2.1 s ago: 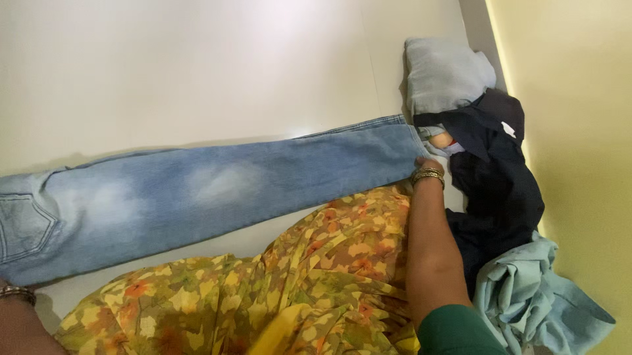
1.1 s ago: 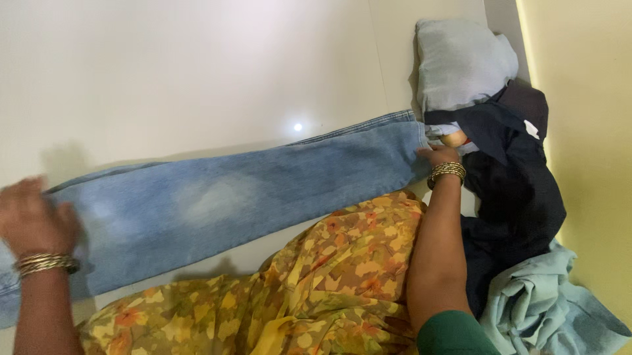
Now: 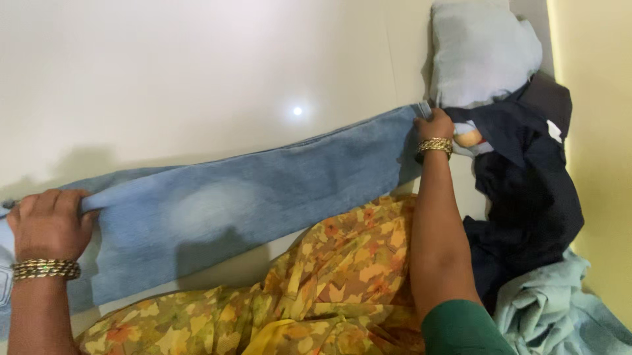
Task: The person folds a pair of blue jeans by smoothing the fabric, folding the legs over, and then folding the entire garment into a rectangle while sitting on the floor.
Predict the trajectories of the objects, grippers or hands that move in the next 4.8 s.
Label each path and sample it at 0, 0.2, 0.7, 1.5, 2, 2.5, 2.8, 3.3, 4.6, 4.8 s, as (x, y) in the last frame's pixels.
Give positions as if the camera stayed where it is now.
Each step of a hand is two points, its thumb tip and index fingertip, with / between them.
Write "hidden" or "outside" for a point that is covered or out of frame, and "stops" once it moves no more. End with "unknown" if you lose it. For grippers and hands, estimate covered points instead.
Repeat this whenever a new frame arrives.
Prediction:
blue jeans: (176, 219) (171, 221) (180, 202) (168, 202) (161, 198) (161, 205) (166, 204) (158, 198) (182, 243) (188, 250)
left hand: (92, 216)/(78, 205) (61, 218)/(34, 204) (0, 193)/outside outside outside outside outside (12, 186)/outside (154, 288)/(102, 275) (178, 294)/(145, 276)
right hand: (418, 121)/(431, 116) (413, 124)/(428, 113) (347, 130)/(374, 117) (366, 124)/(389, 119) (364, 121)/(386, 116) (363, 122)/(385, 117) (362, 123)/(384, 117) (366, 125)/(387, 120) (293, 230)/(305, 198) (319, 258)/(313, 216)

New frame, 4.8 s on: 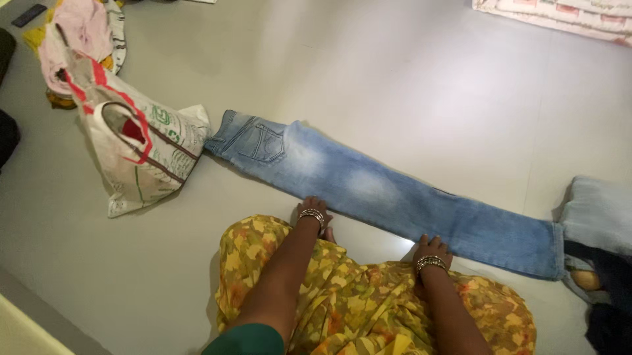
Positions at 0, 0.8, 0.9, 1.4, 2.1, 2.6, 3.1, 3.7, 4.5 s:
blue jeans: (363, 185) (356, 195) (356, 195) (356, 195) (343, 174) (332, 151) (327, 150) (332, 158) (345, 171)
left hand: (331, 216)/(322, 200) (362, 256)/(355, 234) (372, 264)/(355, 249) (370, 294)/(342, 297) (335, 194)/(331, 183) (283, 133)/(276, 122) (266, 124)/(257, 113) (314, 163)/(307, 148) (323, 189)/(314, 172)
right hand: (415, 261)/(426, 233) (426, 256)/(419, 243) (428, 257)/(420, 243) (427, 254)/(422, 243) (339, 198)/(344, 187) (338, 176)/(344, 162) (339, 181)/(345, 168) (341, 180)/(348, 167) (477, 229)/(498, 219)

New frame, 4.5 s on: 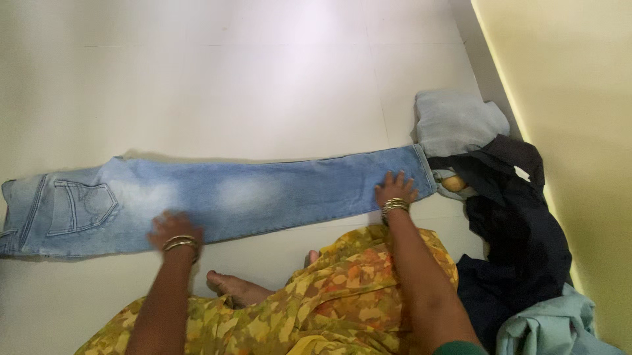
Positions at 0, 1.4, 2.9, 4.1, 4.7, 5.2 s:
left hand: (203, 225)/(181, 209) (239, 229)/(217, 211) (251, 234)/(233, 214) (250, 175)/(245, 175) (246, 181)/(238, 171) (285, 214)/(263, 192)
right hand: (373, 187)/(386, 169) (369, 178)/(379, 158) (385, 185)/(386, 181) (389, 157)/(390, 156) (395, 155)/(394, 154) (312, 201)/(312, 180)

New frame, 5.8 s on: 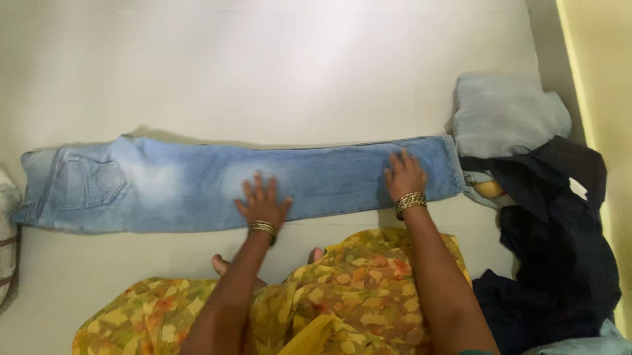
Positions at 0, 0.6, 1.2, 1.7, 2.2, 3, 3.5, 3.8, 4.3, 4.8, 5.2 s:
blue jeans: (227, 187) (229, 184) (230, 182) (228, 182) (223, 186) (233, 180) (236, 180) (231, 176) (217, 172) (210, 171) (217, 171)
left hand: (291, 198)/(272, 175) (262, 209)/(241, 186) (253, 212)/(233, 191) (254, 215)/(232, 194) (262, 211)/(257, 188) (218, 205)/(207, 193) (103, 227)/(89, 238) (74, 214)/(83, 220) (63, 191)/(48, 193) (53, 197)/(3, 200) (112, 180)/(82, 172)
right hand: (386, 172)/(393, 155) (378, 186)/(392, 166) (410, 152)/(411, 145) (404, 145)/(402, 147) (383, 173)/(391, 160) (384, 187)/(393, 175) (297, 196)/(296, 174) (292, 197)/(291, 175) (287, 195)/(285, 173) stops

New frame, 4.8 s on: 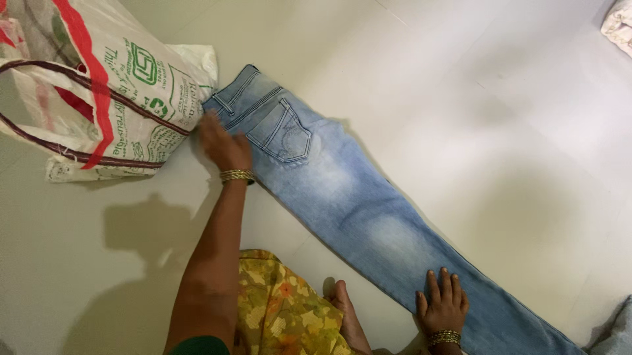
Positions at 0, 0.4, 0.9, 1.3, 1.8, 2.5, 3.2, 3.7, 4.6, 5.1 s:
blue jeans: (380, 225) (379, 225) (380, 230) (373, 225) (370, 226) (367, 230) stops
left hand: (243, 137)/(216, 117) (292, 160)/(275, 134) (289, 138)/(280, 107) (283, 114)/(263, 82) (311, 141)/(321, 129) (333, 140)/(328, 140) (302, 130)/(299, 120) (325, 145)/(328, 126) (329, 128)/(323, 120) (306, 124)/(296, 124)
right hand: (420, 292)/(431, 273) (420, 294)/(431, 274) (420, 299)/(431, 278) (421, 301)/(433, 282) stops

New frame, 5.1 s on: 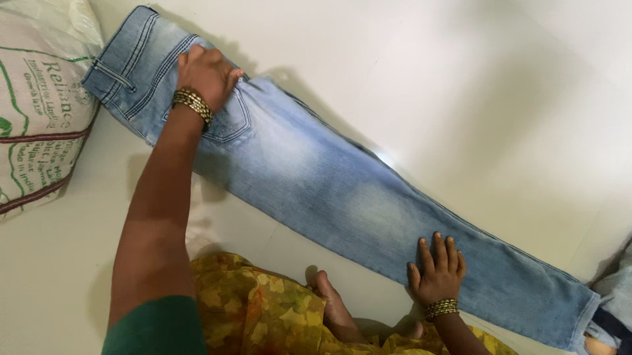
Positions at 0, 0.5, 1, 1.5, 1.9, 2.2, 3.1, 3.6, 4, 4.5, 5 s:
blue jeans: (348, 197) (344, 197) (344, 196) (347, 195) (348, 195) (357, 199) (374, 209) (370, 217) (375, 218) (401, 235) (397, 232)
left hand: (245, 74)/(233, 76) (286, 103)/(277, 79) (298, 95)/(283, 88) (249, 107)/(238, 75) (259, 130)/(247, 93) (257, 136)/(232, 105) (366, 184)/(354, 149) (381, 230)/(370, 192) (409, 263)/(405, 226) (403, 271)/(393, 229) (399, 268)/(387, 225)
right hand: (412, 262)/(422, 240) (411, 262)/(420, 238) (409, 262)/(419, 239) (410, 262)/(419, 238) (412, 262)/(421, 238) (415, 262)/(425, 242) (442, 225)/(460, 206) (496, 271)/(512, 248) (496, 271)/(511, 253) (593, 288)/(593, 281) (598, 283)/(596, 286)

